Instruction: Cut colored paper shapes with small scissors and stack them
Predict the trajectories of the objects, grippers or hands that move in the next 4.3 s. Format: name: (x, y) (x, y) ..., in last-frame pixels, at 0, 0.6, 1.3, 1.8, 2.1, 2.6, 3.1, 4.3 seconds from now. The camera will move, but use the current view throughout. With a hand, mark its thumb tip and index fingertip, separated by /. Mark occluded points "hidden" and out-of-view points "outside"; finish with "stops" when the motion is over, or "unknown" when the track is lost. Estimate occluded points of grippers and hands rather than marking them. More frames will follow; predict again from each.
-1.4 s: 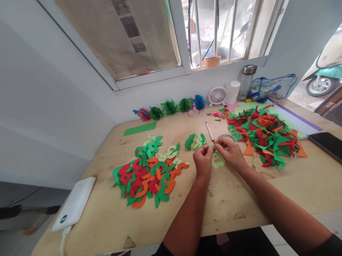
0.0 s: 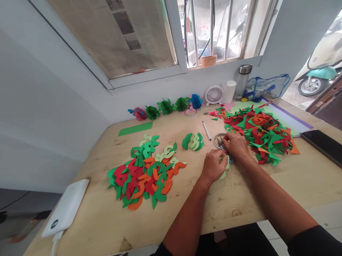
light green paper cutout: (226, 167) (213, 159) (211, 149) (212, 146) (203, 144) (204, 144) (208, 143) (210, 144)
left hand: (226, 159)/(228, 161) (212, 146)/(213, 150) (211, 143)/(209, 142) (217, 147)/(215, 148) (207, 144)/(207, 146) (208, 145)/(208, 146) (211, 144)/(210, 148) (213, 145)/(211, 151)
right hand: (224, 140)/(225, 143) (222, 135)/(223, 136) (213, 144)/(212, 136) (215, 141)/(215, 134) (214, 141)/(214, 140) (211, 145)/(212, 148) (213, 145)/(213, 149) (214, 147)/(215, 149)

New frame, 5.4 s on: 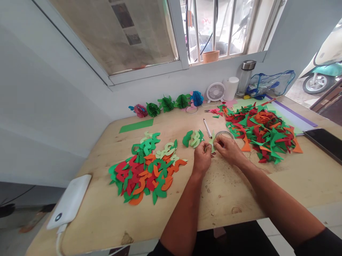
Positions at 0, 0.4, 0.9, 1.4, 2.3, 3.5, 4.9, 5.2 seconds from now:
light green paper cutout: (212, 142) (211, 141) (211, 142) (211, 139) (213, 139) (217, 139) (189, 131) (205, 133)
left hand: (215, 143)/(211, 148) (215, 143)/(212, 148) (215, 142)/(212, 148) (213, 143)/(211, 146) (215, 143)/(210, 144) (215, 141)/(214, 144) (188, 131)/(186, 130) (201, 136)/(201, 132)
right hand: (216, 145)/(217, 148) (216, 144)/(217, 147) (215, 144)/(216, 148) (215, 140)/(218, 148) (218, 137)/(218, 144) unknown

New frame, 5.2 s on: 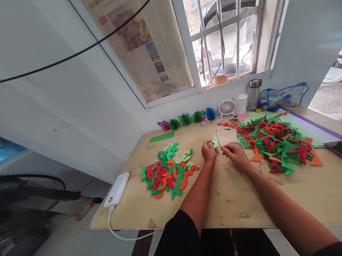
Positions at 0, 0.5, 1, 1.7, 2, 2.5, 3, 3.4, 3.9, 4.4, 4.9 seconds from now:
light green paper cutout: (214, 142) (200, 139) (191, 143) (195, 148) stops
orange paper cutout: (194, 169) (194, 169) (194, 169) (194, 169) (194, 169) (193, 168) (200, 165) (209, 158) (215, 163) (209, 162) (211, 163)
small blue scissors: hidden hidden hidden hidden hidden hidden hidden (235, 153) (235, 156) (235, 157) (253, 161)
left hand: (212, 145)/(212, 142) (198, 144)/(197, 140) (190, 145)/(190, 143) (190, 157)/(190, 156) (180, 160)/(182, 160) (193, 171)/(192, 168) (196, 160)/(193, 162) (204, 159)/(201, 161) (208, 164)/(207, 164) (204, 167)/(202, 165) (205, 168)/(205, 166)
right hand: (222, 149)/(221, 153) (224, 148)/(223, 151) (223, 149)/(222, 151) (223, 150)/(222, 152) (222, 150)/(221, 153) (222, 151)/(221, 153) (221, 151)/(220, 153) (214, 163)/(215, 166) (228, 158)/(227, 160) (237, 163)/(238, 157) (255, 168)/(251, 167)

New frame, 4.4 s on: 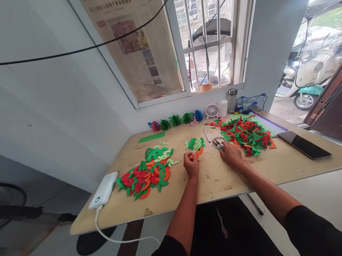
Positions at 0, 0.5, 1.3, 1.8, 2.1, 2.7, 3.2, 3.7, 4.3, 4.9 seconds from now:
orange paper cutout: (199, 153) (201, 154) (202, 162) (200, 160) (200, 160) (200, 160) (200, 160) (200, 160) (200, 160) hidden
small blue scissors: (219, 146) (232, 146) (239, 151) (238, 147) (237, 148) (219, 138) (207, 137) (216, 135) stops
thin tape roll: (219, 143) (219, 143) (219, 143) (218, 142) (216, 141) (207, 139) (200, 141) (205, 144) (204, 147) (202, 147)
left hand: (195, 156)/(193, 154) (196, 157)/(195, 155) (194, 157)/(195, 156) (220, 149)/(223, 148) (222, 149)/(223, 148) (210, 147)/(211, 147) (201, 143)/(202, 143) (206, 147)/(208, 146) (204, 145)/(207, 142) (201, 145)/(203, 142)
right hand: (221, 151)/(221, 146) (233, 152)/(231, 152) (236, 156)/(233, 152) (235, 155)/(232, 152) (235, 155)/(232, 151) (221, 138)/(216, 145) (210, 139)/(209, 146) (210, 139)/(211, 140) (211, 138)/(211, 141) (215, 134)/(211, 138)

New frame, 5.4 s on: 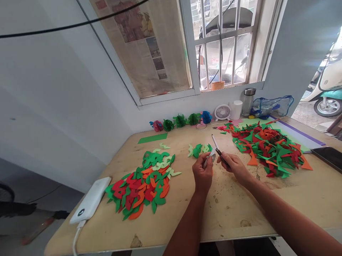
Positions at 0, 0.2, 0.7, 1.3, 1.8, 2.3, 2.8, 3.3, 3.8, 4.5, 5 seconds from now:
right hand: (222, 153)/(219, 164) (222, 153)/(219, 164) (222, 152)/(220, 164) (222, 153)/(223, 165) (221, 154)/(220, 165) (220, 155)/(221, 165) (219, 156)/(221, 164) stops

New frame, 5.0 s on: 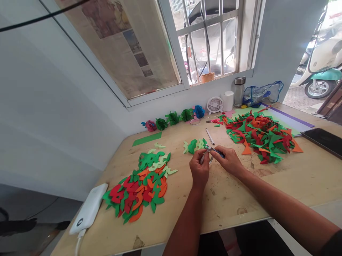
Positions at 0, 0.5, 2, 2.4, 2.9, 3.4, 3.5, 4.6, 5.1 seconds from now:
left hand: (209, 153)/(208, 152) (210, 154)/(210, 152) (210, 154)/(209, 151) (210, 154)/(208, 151) (208, 153)/(208, 152) (202, 151)/(202, 149) stops

